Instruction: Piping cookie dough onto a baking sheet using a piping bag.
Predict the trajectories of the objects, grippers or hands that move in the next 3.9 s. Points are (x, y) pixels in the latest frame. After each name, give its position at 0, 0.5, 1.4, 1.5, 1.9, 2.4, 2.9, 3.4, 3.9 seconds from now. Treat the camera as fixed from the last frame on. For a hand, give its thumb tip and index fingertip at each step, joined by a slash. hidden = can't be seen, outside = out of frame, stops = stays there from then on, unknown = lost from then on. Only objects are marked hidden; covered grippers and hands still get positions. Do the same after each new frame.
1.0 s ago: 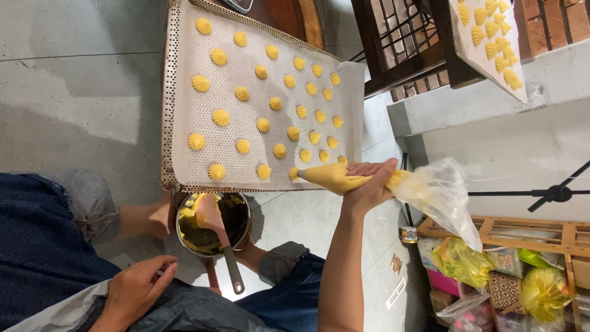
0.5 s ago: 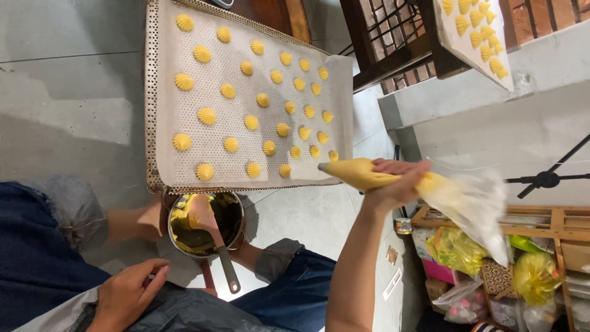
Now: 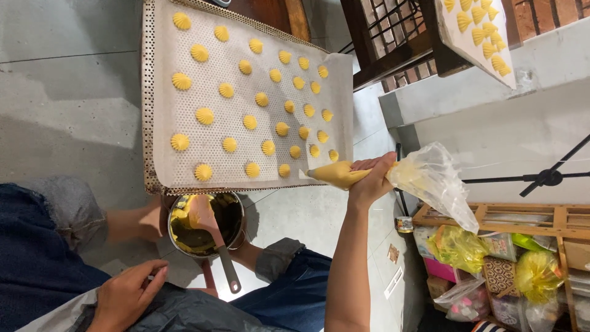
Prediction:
piping bag with yellow dough: (385, 175) (386, 173) (401, 181) (419, 188) (400, 177) (394, 174) (396, 177) (429, 202) (329, 272)
left hand: (167, 269)/(163, 262) (167, 270)/(163, 263) (164, 269)/(161, 261) (164, 268)/(161, 261) (163, 268)/(159, 260) (161, 267)/(158, 259) (161, 267)/(158, 260) (162, 268)/(158, 261) (270, 308)/(271, 252)
right hand: (393, 155)/(374, 169) (395, 154)/(376, 168) (432, 172)/(407, 179) (449, 180)/(421, 184) (415, 161)/(395, 170) (405, 156)/(393, 164) (409, 158)/(396, 166) (457, 198)/(440, 200) (352, 247)/(330, 266)

